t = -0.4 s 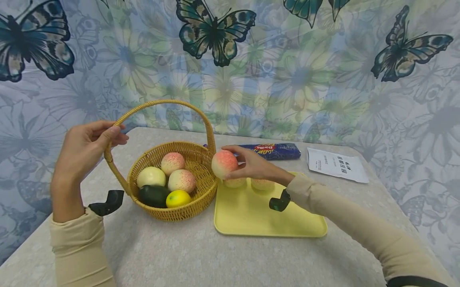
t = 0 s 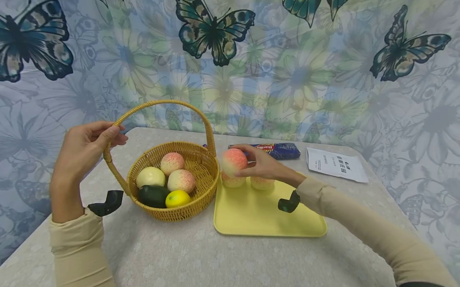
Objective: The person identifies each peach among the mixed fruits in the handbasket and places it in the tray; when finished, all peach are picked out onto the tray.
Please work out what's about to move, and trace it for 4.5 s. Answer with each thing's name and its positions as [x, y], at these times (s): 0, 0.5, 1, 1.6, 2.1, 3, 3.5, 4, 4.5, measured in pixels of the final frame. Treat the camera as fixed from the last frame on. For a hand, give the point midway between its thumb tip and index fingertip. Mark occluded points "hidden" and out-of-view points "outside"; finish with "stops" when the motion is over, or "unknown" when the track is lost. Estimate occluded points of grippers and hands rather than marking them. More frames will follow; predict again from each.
pink and yellow peach: [234, 163] [247, 161] [264, 158] [280, 159] [290, 167] [293, 180] stops
right hand: [228, 160] [241, 159] [257, 156] [274, 157] [284, 166] [287, 177] [287, 178] [286, 177] [280, 161]

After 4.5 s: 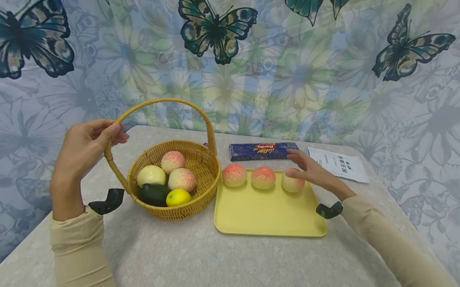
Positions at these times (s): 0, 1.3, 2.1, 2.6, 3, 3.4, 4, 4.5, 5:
right hand: [281, 160] [208, 160] [185, 160] [180, 162] [177, 167] [177, 171] [176, 175] stops

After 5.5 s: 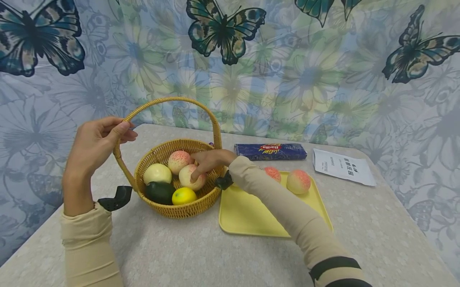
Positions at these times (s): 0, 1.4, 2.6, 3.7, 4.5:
pink and yellow peach: [192, 177] [196, 173] [207, 173] [235, 180] [244, 196]
right hand: [185, 173] [186, 169] [200, 170] [228, 178] [239, 193]

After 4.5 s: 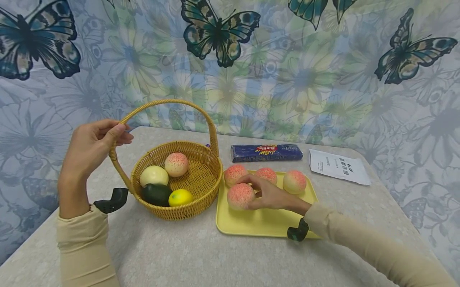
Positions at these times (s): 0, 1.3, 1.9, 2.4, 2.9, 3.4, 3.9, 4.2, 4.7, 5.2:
right hand: [235, 194] [229, 201] [227, 197] [214, 185] [194, 171] [182, 161] [175, 154] [172, 150] stops

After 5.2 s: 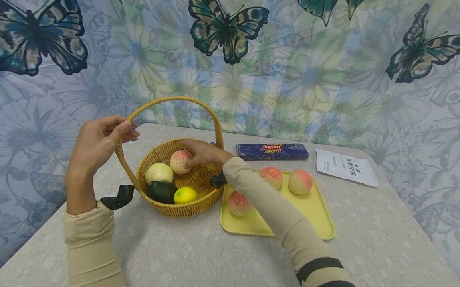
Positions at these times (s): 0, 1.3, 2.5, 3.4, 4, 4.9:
pink and yellow peach: [182, 162] [188, 170] [185, 168] [188, 168] [197, 168] [218, 171]
right hand: [176, 153] [181, 167] [177, 166] [179, 163] [190, 162] [212, 165]

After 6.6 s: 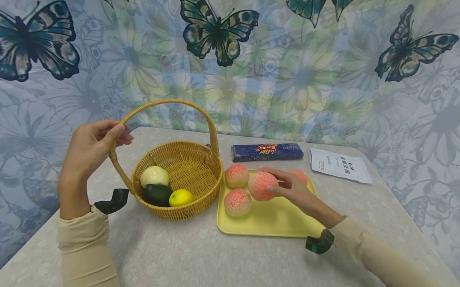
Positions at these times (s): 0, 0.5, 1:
pink and yellow peach: [263, 186] [269, 194] [270, 201]
right hand: [258, 178] [265, 187] [265, 194]

